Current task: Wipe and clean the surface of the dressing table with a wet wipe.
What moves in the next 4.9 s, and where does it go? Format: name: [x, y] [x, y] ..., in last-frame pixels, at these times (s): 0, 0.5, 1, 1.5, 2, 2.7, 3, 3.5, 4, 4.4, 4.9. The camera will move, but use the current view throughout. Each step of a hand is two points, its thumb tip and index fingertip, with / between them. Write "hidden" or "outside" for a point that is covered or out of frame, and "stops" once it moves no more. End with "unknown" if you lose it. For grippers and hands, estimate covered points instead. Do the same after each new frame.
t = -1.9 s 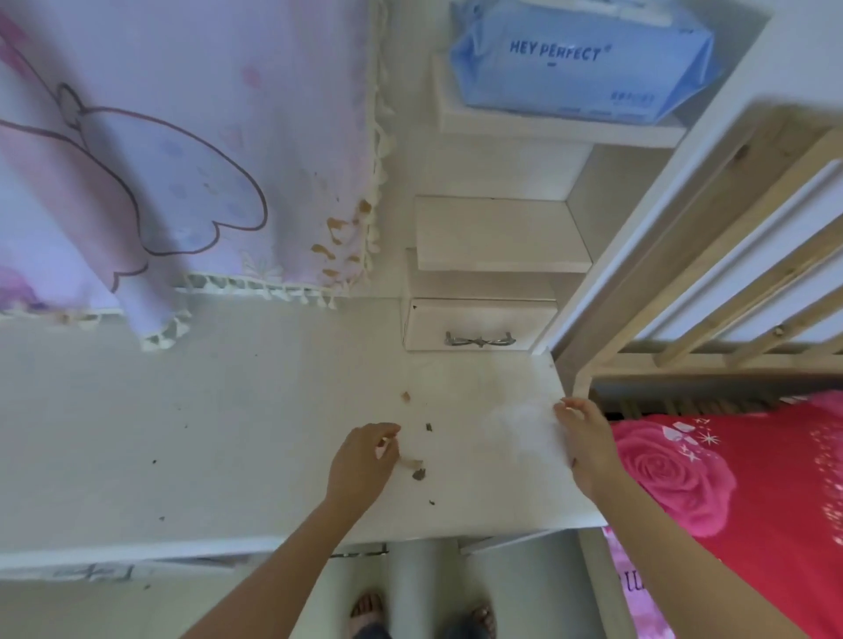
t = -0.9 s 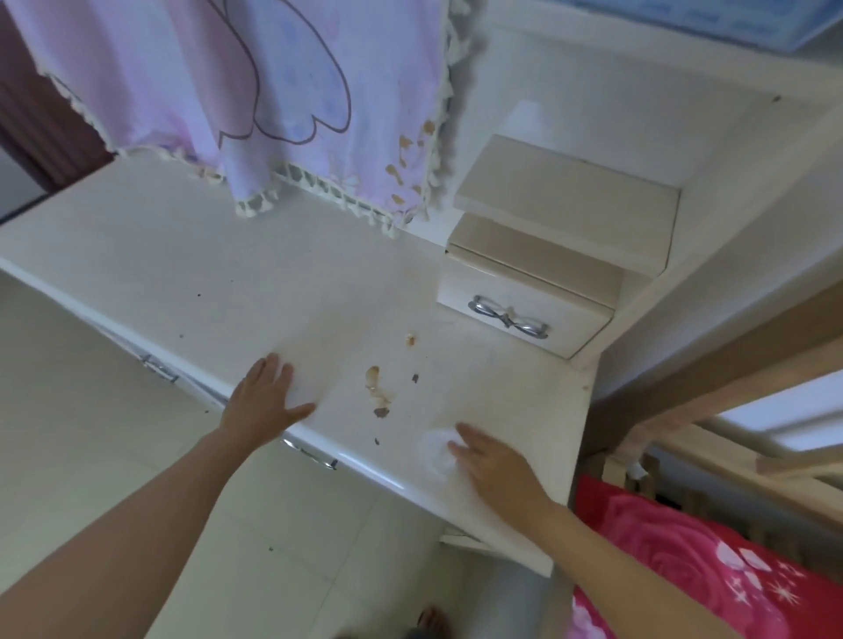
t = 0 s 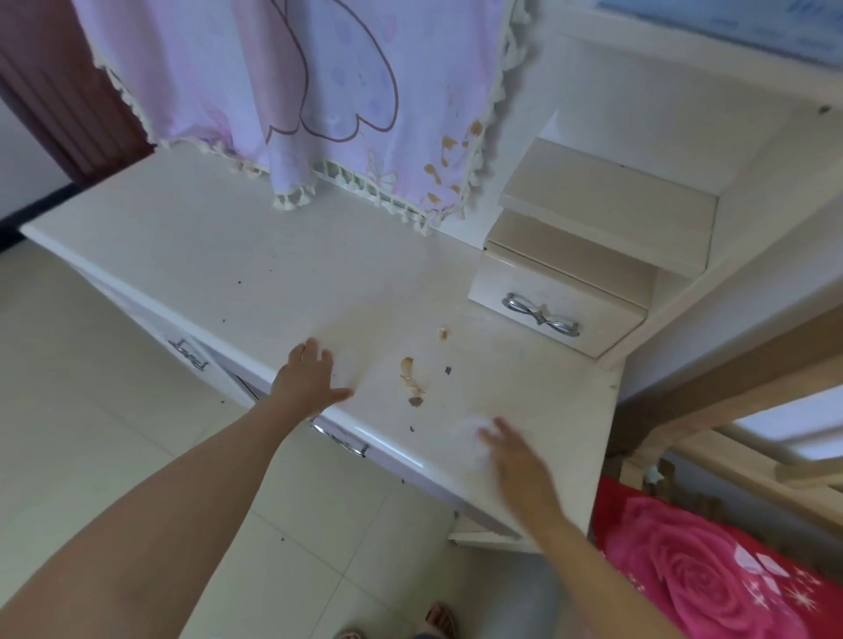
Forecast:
white wet wipe: [477, 437] [357, 429] [435, 311] [446, 424] [400, 455] [389, 392] [430, 313] [347, 306] [208, 337] [365, 239] [230, 313]
left hand: [350, 385]/[323, 343] [304, 383]/[327, 342] [293, 383]/[327, 342] [303, 381]/[324, 342] [303, 382]/[323, 343] [294, 378]/[323, 340] [272, 383]/[267, 341] [194, 339]/[174, 311] [164, 350]/[169, 302] [159, 347]/[175, 303] [149, 351]/[176, 305]
right hand: [499, 457]/[478, 423] [384, 427]/[360, 396] [467, 315]/[446, 291] [461, 446]/[444, 412] [437, 489]/[406, 457] [417, 416]/[380, 385] [457, 319]/[434, 292] [367, 325]/[344, 295] [233, 332]/[206, 329] [385, 250]/[369, 231] [250, 309]/[219, 291]

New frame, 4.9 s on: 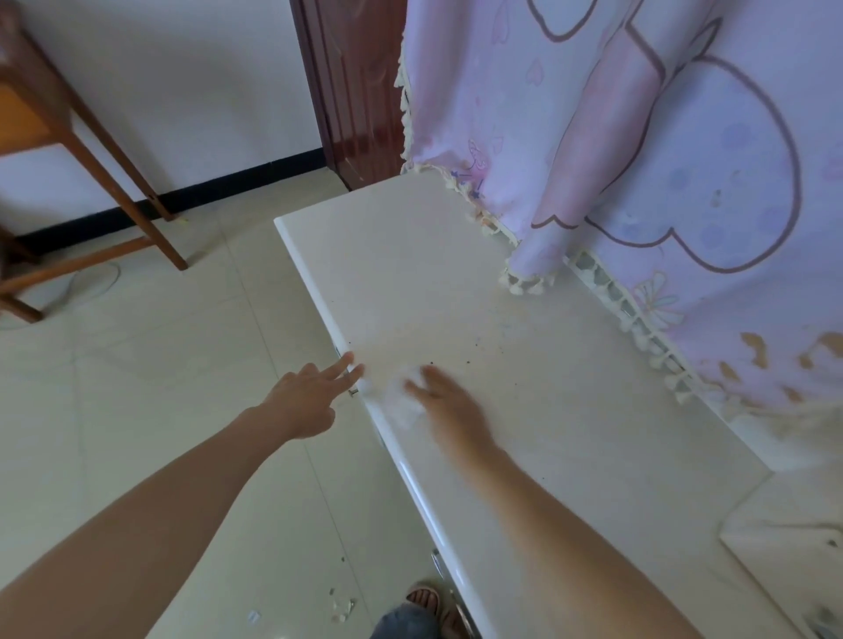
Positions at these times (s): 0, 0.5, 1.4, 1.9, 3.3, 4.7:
white wet wipe: [408, 395] [433, 442] [421, 334] [328, 331] [332, 216] [398, 353]
left hand: [322, 402]/[363, 359] [328, 405]/[362, 361] [279, 319]/[290, 275] [283, 311]/[300, 273] [259, 282]/[298, 249] [367, 306]/[374, 283]
right hand: [430, 400]/[408, 365] [439, 502]/[421, 458] [437, 346]/[423, 317] [344, 369]/[331, 344] [313, 241]/[328, 207] [363, 376]/[403, 352]

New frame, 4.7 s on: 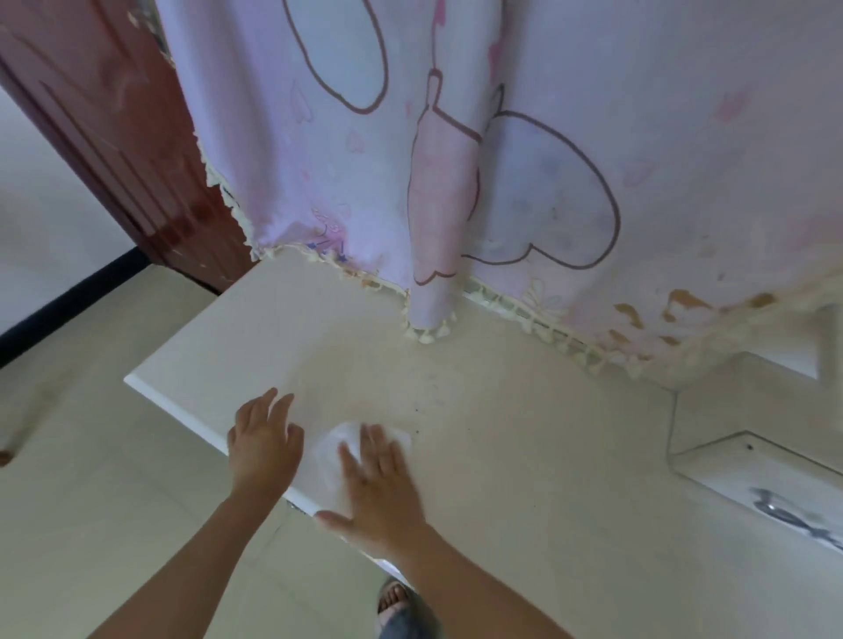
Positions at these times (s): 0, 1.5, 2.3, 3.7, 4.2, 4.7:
white wet wipe: [345, 458] outside hidden hidden hidden hidden
left hand: [288, 427]/[284, 397] outside unknown
right hand: [322, 509]/[349, 452] outside unknown

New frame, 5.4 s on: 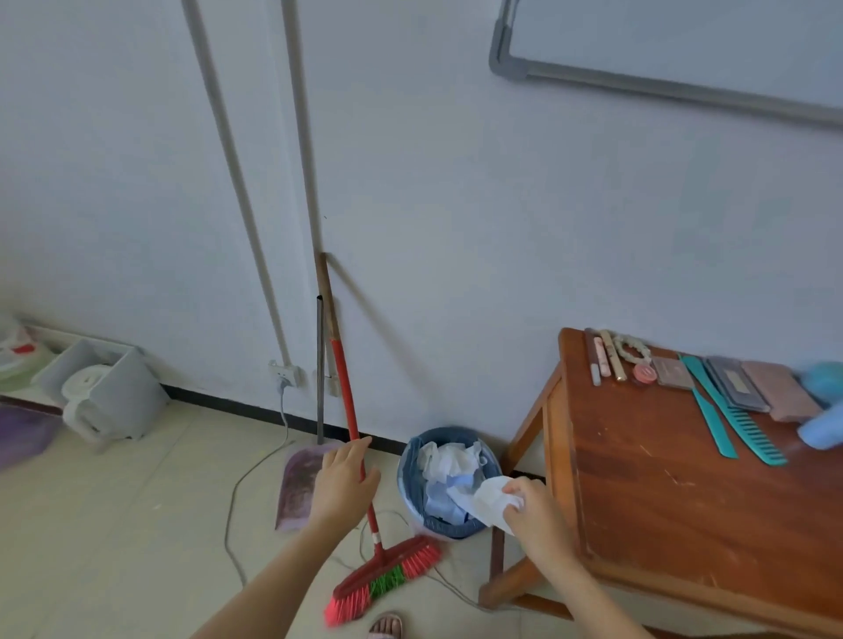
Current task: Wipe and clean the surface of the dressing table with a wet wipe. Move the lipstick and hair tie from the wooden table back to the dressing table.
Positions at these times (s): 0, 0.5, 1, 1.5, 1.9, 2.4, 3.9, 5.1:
white wet wipe: [494, 503] [477, 431] [488, 457] hidden hidden hidden hidden hidden
brown and pink lipstick tubes: [597, 357] [597, 357] [597, 357] [597, 357] [597, 357] [597, 357] [601, 349] [665, 322]
gold cosmetic tube: [613, 356] [613, 356] [613, 356] [613, 356] [613, 356] [613, 356] [655, 348] [694, 344]
pale scrunchie hair tie: [632, 349] [632, 349] [632, 349] [632, 349] [632, 349] [632, 349] [658, 350] [696, 350]
left hand: [371, 463]/[364, 432] [365, 425]/[357, 410] [412, 373]/[404, 352] [578, 300]/[582, 274] [594, 302]/[597, 276] [609, 362]/[604, 348] [601, 352]/[588, 348] [681, 326]/[666, 346]
right hand: [510, 502]/[503, 485] [477, 441]/[481, 419] [518, 385]/[525, 359] [685, 343]/[703, 321] [708, 351]/[731, 320] [655, 367]/[655, 343] [657, 358]/[659, 327] [692, 348]/[695, 326]

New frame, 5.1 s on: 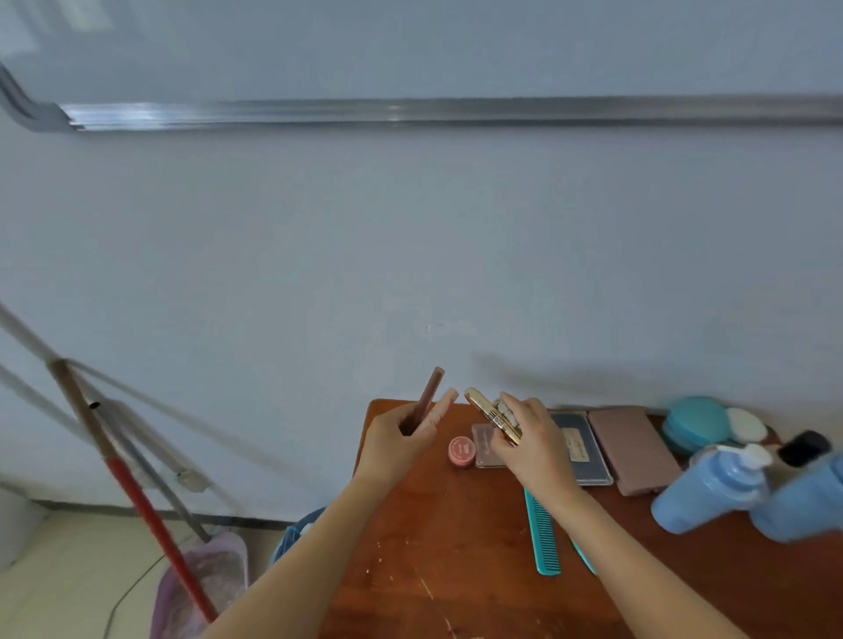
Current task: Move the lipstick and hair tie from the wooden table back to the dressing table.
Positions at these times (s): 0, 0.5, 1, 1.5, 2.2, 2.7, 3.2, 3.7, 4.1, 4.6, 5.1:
brown and pink lipstick tubes: [429, 404] [573, 471] hidden hidden hidden hidden hidden hidden hidden hidden hidden
gold cosmetic tube: [494, 416] [672, 558] hidden hidden hidden hidden hidden hidden hidden hidden hidden
pale scrunchie hair tie: [507, 419] [695, 569] hidden hidden hidden hidden hidden hidden hidden hidden hidden
left hand: [449, 408]/[426, 443] [584, 490]/[562, 498] unknown
right hand: [489, 425]/[495, 391] [657, 592]/[681, 545] unknown

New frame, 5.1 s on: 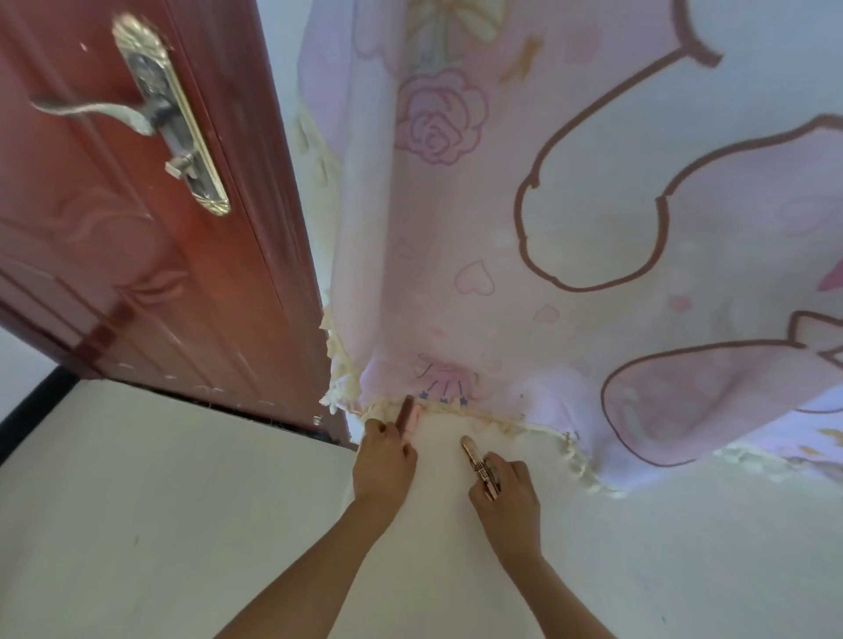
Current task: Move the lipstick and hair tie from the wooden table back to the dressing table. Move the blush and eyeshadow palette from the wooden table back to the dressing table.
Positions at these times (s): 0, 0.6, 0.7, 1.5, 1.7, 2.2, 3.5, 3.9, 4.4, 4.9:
brown and pink lipstick tubes: [407, 419] [411, 425] [411, 427] [406, 446] hidden hidden hidden hidden hidden hidden
gold cosmetic tube: [479, 468] [433, 443] [434, 444] [428, 449] hidden hidden hidden hidden hidden hidden
pale scrunchie hair tie: [491, 470] [443, 439] [448, 438] [464, 447] [464, 447] hidden hidden hidden hidden hidden
left hand: [402, 440]/[391, 434] [402, 437]/[395, 436] [400, 433]/[396, 434] [369, 443]/[368, 422] [278, 475]/[271, 446] unknown
right hand: [481, 486]/[484, 458] [432, 445]/[437, 430] [437, 440]/[444, 417] [441, 485]/[446, 459] [371, 503]/[372, 474] outside unknown

